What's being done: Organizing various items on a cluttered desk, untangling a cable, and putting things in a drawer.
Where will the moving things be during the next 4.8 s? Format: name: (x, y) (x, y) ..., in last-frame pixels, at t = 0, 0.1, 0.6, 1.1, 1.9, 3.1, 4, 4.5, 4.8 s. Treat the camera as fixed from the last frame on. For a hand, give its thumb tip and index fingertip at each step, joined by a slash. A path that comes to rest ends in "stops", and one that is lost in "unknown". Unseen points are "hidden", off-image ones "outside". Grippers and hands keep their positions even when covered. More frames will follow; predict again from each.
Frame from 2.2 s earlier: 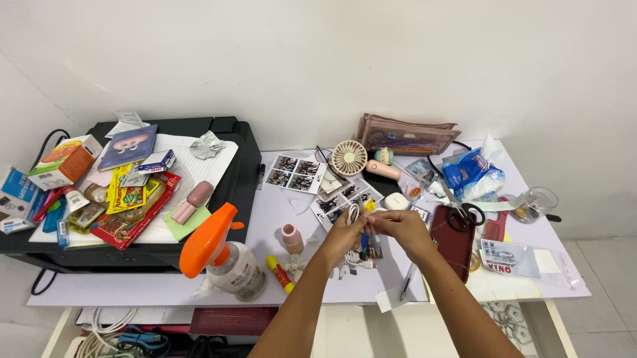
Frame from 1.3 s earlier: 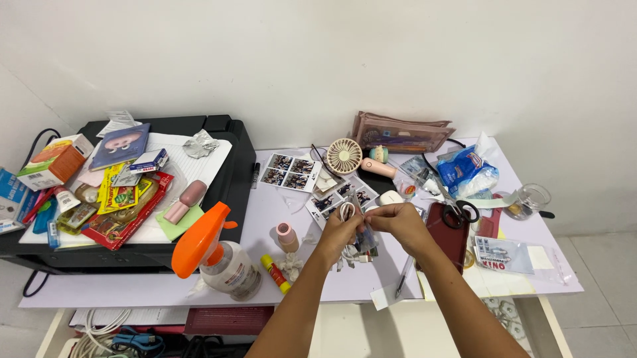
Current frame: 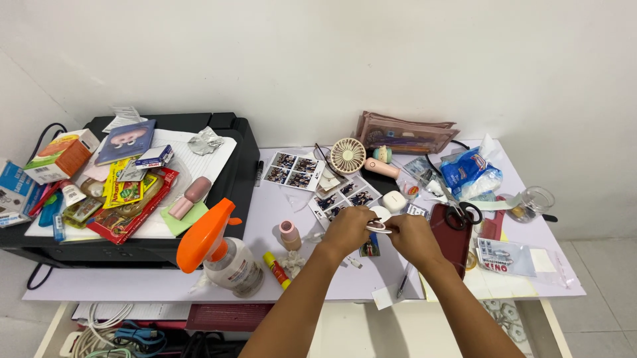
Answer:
bundle of white and black USB cables: (376, 228) (374, 228) (363, 220) (361, 221) (362, 223) (352, 205) (359, 200) (368, 207) (370, 203)
left hand: (369, 228)/(376, 222) (362, 226)/(369, 223) (343, 223)/(348, 216) (348, 228)/(353, 219) (350, 225)/(356, 220) (361, 201)/(355, 199) (382, 194)/(380, 196) (393, 194)/(393, 178) (392, 189)/(400, 210)
right hand: (391, 230)/(384, 224) (387, 229)/(386, 225) (388, 228)/(384, 209) (382, 227)/(376, 220) (382, 230)/(381, 231) (368, 205)/(365, 207) (406, 198)/(389, 182) (367, 234)/(363, 210) (354, 234)/(351, 226)

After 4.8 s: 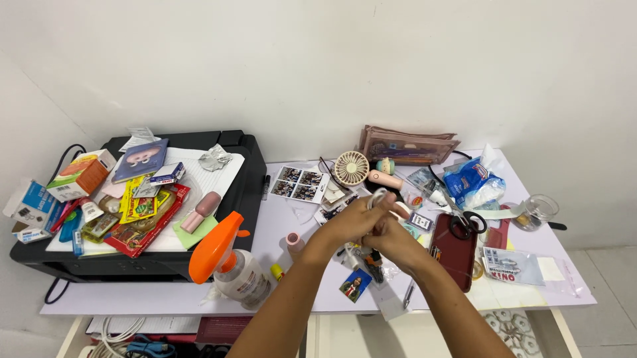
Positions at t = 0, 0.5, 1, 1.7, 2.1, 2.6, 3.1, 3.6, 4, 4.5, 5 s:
bundle of white and black USB cables: (373, 211) (361, 214) (381, 236) (376, 225) (370, 232) (370, 227) (372, 230) (389, 226) (378, 236) (390, 229) (373, 229)
left hand: (393, 197)/(403, 218) (364, 183)/(374, 206) (365, 241)/(365, 235) (377, 227)/(373, 231) (368, 249)/(365, 234) (363, 230)/(369, 206) (366, 227)/(360, 224) (373, 220)/(370, 215) (392, 217)/(396, 219) (389, 247)/(391, 257) (376, 241)/(377, 245)
right hand: (359, 242)/(355, 234) (365, 227)/(369, 242) (383, 249)/(388, 243) (380, 221)/(372, 225) (379, 237)/(377, 242) (374, 238)/(379, 246) (370, 241)/(369, 246) (384, 230)/(379, 239) (378, 261)/(368, 239) (403, 232)/(392, 228) (377, 237)/(369, 235)

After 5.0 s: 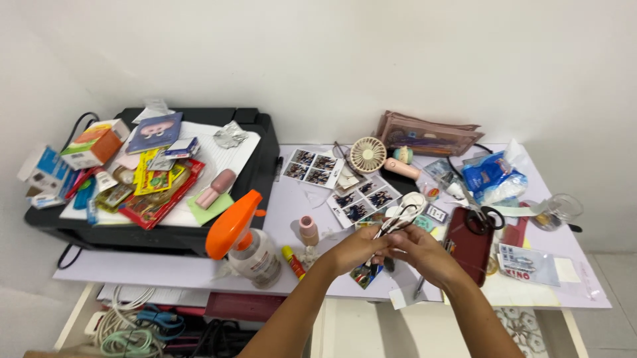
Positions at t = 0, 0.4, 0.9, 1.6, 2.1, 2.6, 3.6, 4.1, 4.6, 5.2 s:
bundle of white and black USB cables: (390, 226) (383, 223) (387, 228) (391, 207) (389, 210) (389, 220) (390, 221) (381, 216) (386, 216) (384, 236)
left hand: (393, 238)/(393, 242) (377, 236)/(379, 239) (388, 246)/(389, 249) (380, 196)/(384, 218) (372, 211)/(381, 213) (386, 232)/(384, 231) (391, 222)/(388, 231) (386, 220)/(387, 228) (373, 197)/(402, 211) (392, 208)/(401, 223)
right hand: (394, 234)/(386, 231) (386, 237)/(388, 229) (395, 236)/(397, 231) (437, 228)/(438, 212) (425, 205)/(379, 200) (387, 217)/(388, 219) (399, 201)/(406, 179) (408, 199)/(401, 197) (390, 221)/(392, 213) (389, 245)/(388, 235)

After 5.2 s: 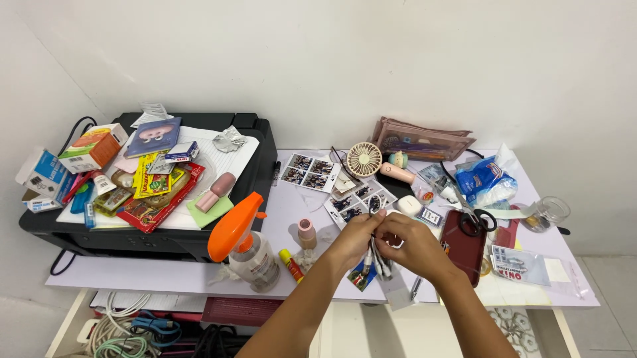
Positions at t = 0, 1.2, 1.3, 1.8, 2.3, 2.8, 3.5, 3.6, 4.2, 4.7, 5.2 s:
bundle of white and black USB cables: (375, 237) (186, 345) (178, 345) (142, 342) (152, 336) (133, 340) (216, 336) (232, 348) (239, 347) (236, 342) (254, 350)
left hand: (382, 209)/(391, 224) (124, 351)/(163, 336) (119, 350)/(152, 338) (125, 351)/(117, 321) (147, 342)/(145, 332) (119, 346)/(120, 333) (210, 345)/(207, 332) outside/(222, 339) (231, 357)/(237, 338) (222, 345)/(226, 342) outside/(239, 357)
right hand: (380, 245)/(379, 236) (199, 338)/(198, 336) (192, 337)/(193, 336) (149, 346)/(162, 299) (164, 341)/(159, 320) (141, 351)/(151, 332) (216, 344)/(212, 313) outside/(237, 340) outside/(237, 337) (242, 353)/(243, 339) (257, 357)/(262, 352)

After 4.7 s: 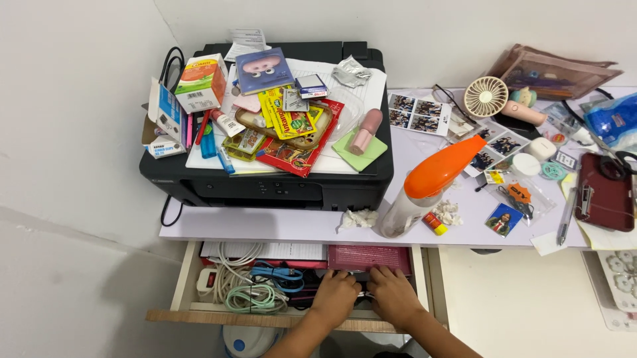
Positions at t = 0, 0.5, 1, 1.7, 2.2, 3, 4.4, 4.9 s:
bundle of white and black USB cables: (365, 294) (388, 302) (390, 270) (517, 276) (581, 287) (595, 275) (616, 250) (558, 228)
small black elastic band: hidden hidden hidden hidden hidden hidden outside (630, 253)
left hand: (351, 297)/(353, 294) (382, 318)/(374, 309) (379, 265)/(380, 282) (494, 268)/(499, 292) (558, 248)/(575, 262) (589, 238)/(596, 251) (596, 203)/(595, 231) (547, 187)/(557, 210)
right hand: (376, 305)/(372, 291) (391, 309)/(390, 304) (401, 270)/(406, 261) (525, 289)/(526, 282) (602, 293)/(604, 283) (602, 285)/(598, 273) outside/(636, 252) outside

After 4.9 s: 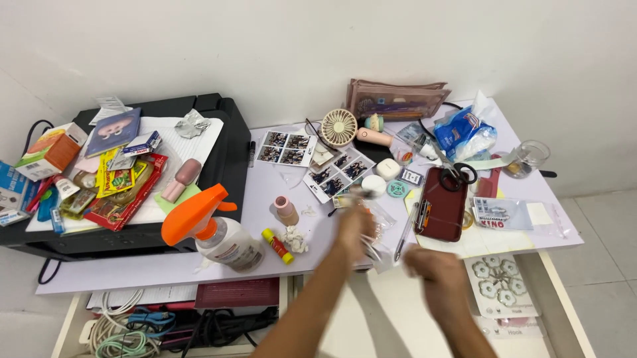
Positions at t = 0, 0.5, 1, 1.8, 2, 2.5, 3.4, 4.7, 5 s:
bundle of white and black USB cables: (365, 234) (363, 243) (353, 251) (341, 251) (339, 250) (356, 232) (363, 221) (356, 225) (375, 242)
small black elastic band: (389, 252) (390, 249) (404, 272) (397, 306) (395, 308) (373, 200) hidden hidden hidden
left hand: (355, 197)/(362, 217) (389, 240)/(379, 243) (360, 218)/(360, 234) (345, 215)/(347, 231) (341, 215)/(342, 230) (368, 202)/(372, 215) (367, 198)/(367, 202) (365, 213)/(364, 222) (367, 247)/(385, 215)
right hand: (424, 257)/(410, 266) (410, 261)/(391, 248) (410, 274)/(402, 271) (402, 305)/(398, 307) (398, 308)/(395, 309) (380, 197)/(382, 191) (375, 214)/(372, 207) (370, 243)/(364, 246) (380, 252)/(388, 260)

